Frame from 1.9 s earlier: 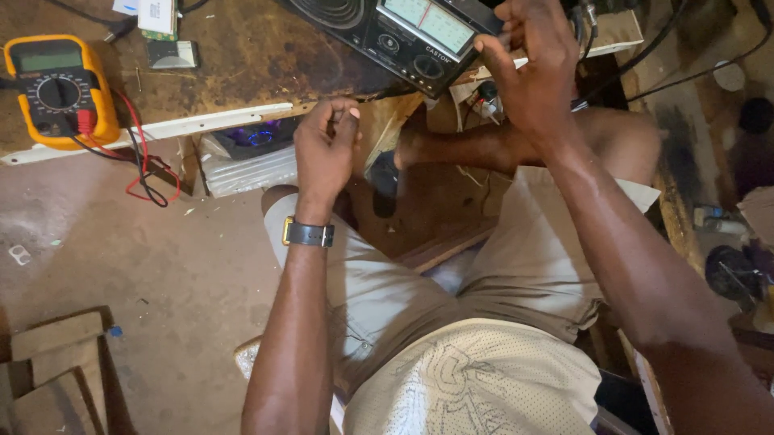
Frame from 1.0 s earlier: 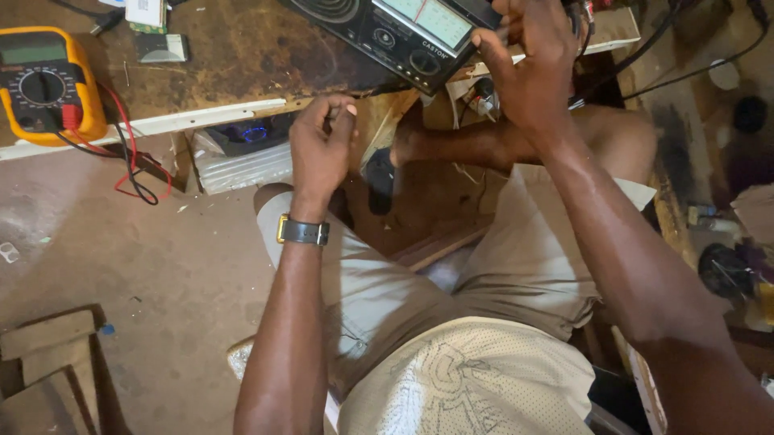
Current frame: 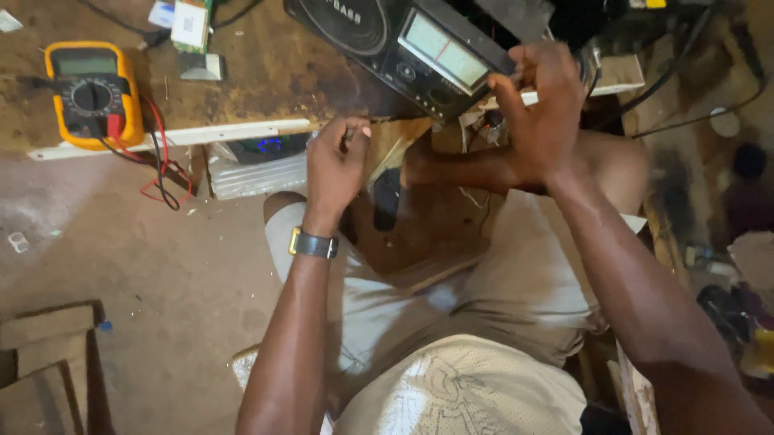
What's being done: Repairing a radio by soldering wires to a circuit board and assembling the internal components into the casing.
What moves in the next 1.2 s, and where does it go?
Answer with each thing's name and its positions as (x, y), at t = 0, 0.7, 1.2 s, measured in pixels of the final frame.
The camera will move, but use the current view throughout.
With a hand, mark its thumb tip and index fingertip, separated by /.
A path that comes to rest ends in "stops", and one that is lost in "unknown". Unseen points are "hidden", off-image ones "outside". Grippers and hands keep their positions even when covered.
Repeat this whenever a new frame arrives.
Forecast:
black radio front panel with speaker and circuit board: (393, 42) (391, 14) (386, 20)
left hand: (362, 129)/(368, 131) (371, 124)/(379, 124) (310, 89)/(322, 88)

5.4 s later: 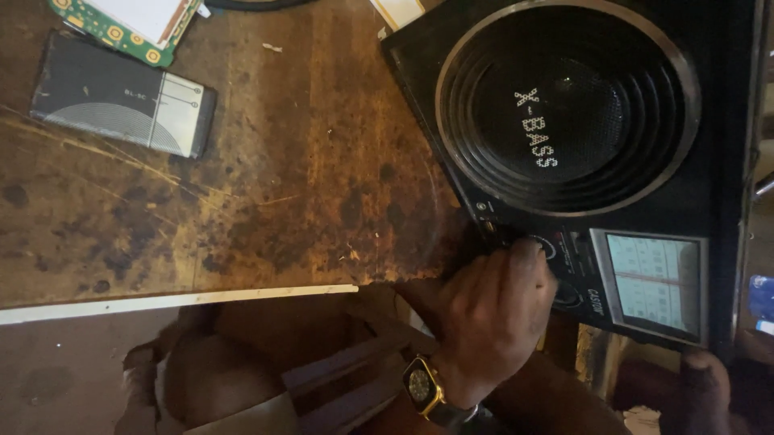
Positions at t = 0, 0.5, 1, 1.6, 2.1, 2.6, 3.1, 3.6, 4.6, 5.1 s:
black radio front panel with speaker and circuit board: (580, 169) (579, 181) (580, 180) (573, 172) (572, 173) (573, 174) (570, 172) (567, 170) (559, 167) (550, 174)
left hand: (526, 250)/(535, 253) (526, 257)/(536, 262) (528, 258)/(533, 280) (539, 259)/(533, 255) (530, 257)/(532, 263) (527, 266)/(534, 266) (522, 263)/(528, 278) (538, 264)/(530, 262) (538, 260)/(531, 260) (529, 266)/(532, 272)

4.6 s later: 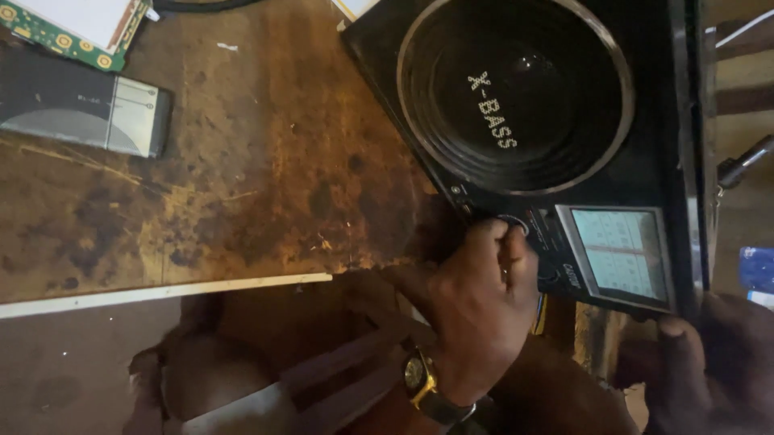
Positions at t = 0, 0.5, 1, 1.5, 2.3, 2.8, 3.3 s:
left hand: (518, 235)/(511, 236) (511, 242)/(513, 247) (509, 235)/(512, 250) (506, 236)/(514, 230) (516, 229)/(501, 238) (496, 275)/(495, 283) (570, 357)/(537, 322)

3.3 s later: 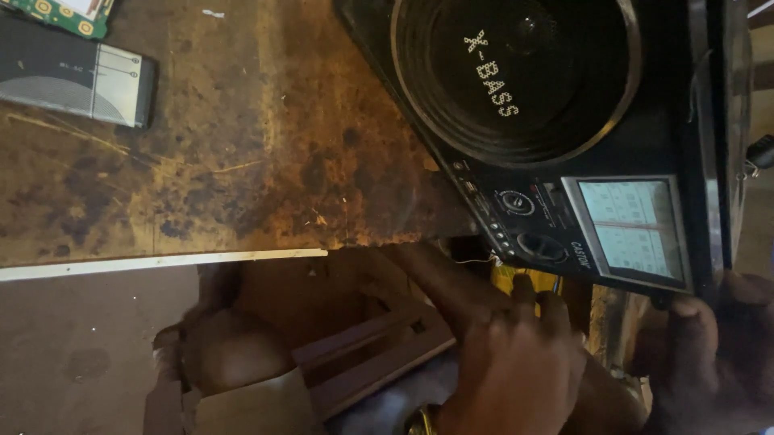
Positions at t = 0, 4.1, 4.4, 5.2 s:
black radio front panel with speaker and circuit board: (538, 118) (516, 132) (524, 130) (507, 135)
left hand: (579, 338)/(545, 302) (516, 205)/(506, 212) (518, 229)/(508, 237) (504, 210)/(493, 197)

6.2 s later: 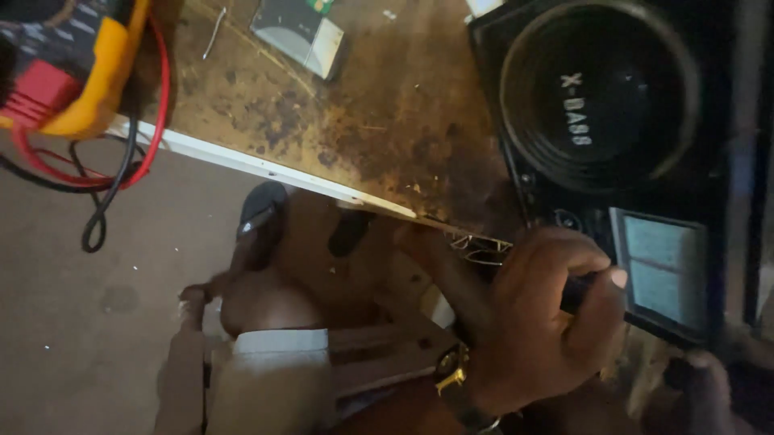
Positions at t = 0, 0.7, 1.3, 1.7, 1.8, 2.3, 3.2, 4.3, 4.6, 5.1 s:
black radio front panel with speaker and circuit board: (611, 163) (571, 220) (560, 252) (574, 241) (573, 240) (532, 221) (513, 210) (543, 213) (568, 220) (613, 228)
black radio rear casing: hidden (748, 214) (748, 214) (755, 212) (765, 208) (747, 176) outside outside outside outside
left hand: (611, 271)/(600, 267) (714, 425)/(610, 320) (561, 359)/(509, 288) (571, 361)/(508, 285) (570, 366)/(506, 284) (526, 342)/(481, 276) (509, 335)/(447, 256) (543, 344)/(483, 266) (571, 344)/(521, 264) (616, 373)/(548, 265)
right hand: (712, 365)/(753, 360) (573, 406)/(616, 387) outside (773, 269)/outside (769, 255)/outside (723, 240)/outside (731, 262)/outside (748, 261)/outside (738, 260)/outside outside

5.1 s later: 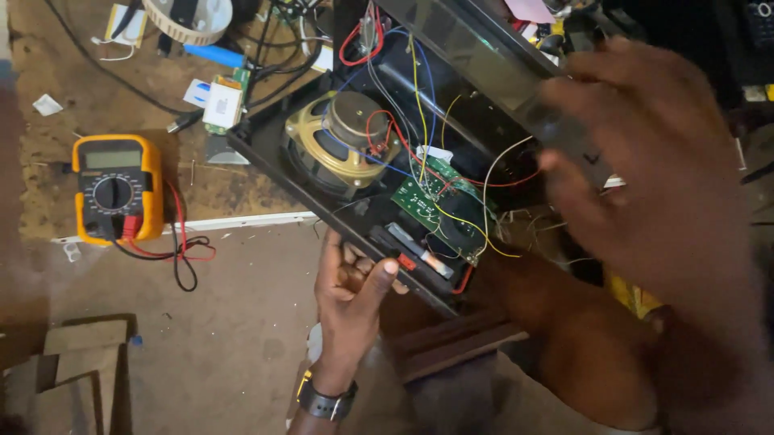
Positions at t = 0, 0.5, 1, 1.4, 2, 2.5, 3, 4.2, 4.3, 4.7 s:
black radio front panel with speaker and circuit board: (373, 181) (361, 191) (365, 180) (366, 178) (361, 187) (358, 196) (352, 188) (346, 186) (345, 189) (346, 199)
left hand: (389, 262)/(363, 215) (381, 272)/(355, 220) (388, 267)/(357, 216) (391, 264)/(357, 218) (385, 264)/(356, 224) (367, 269)/(346, 234) (349, 259)/(325, 230) (329, 248)/(320, 225) (331, 248)/(321, 227) (317, 275)/(304, 262)
right hand: (537, 153)/(543, 89) (345, 102)/(345, 94) (343, 85)/(337, 78) (344, 83)/(339, 71) (391, 106)/(392, 99) (479, 137)/(487, 63) (527, 151)/(571, 66) outside outside outside

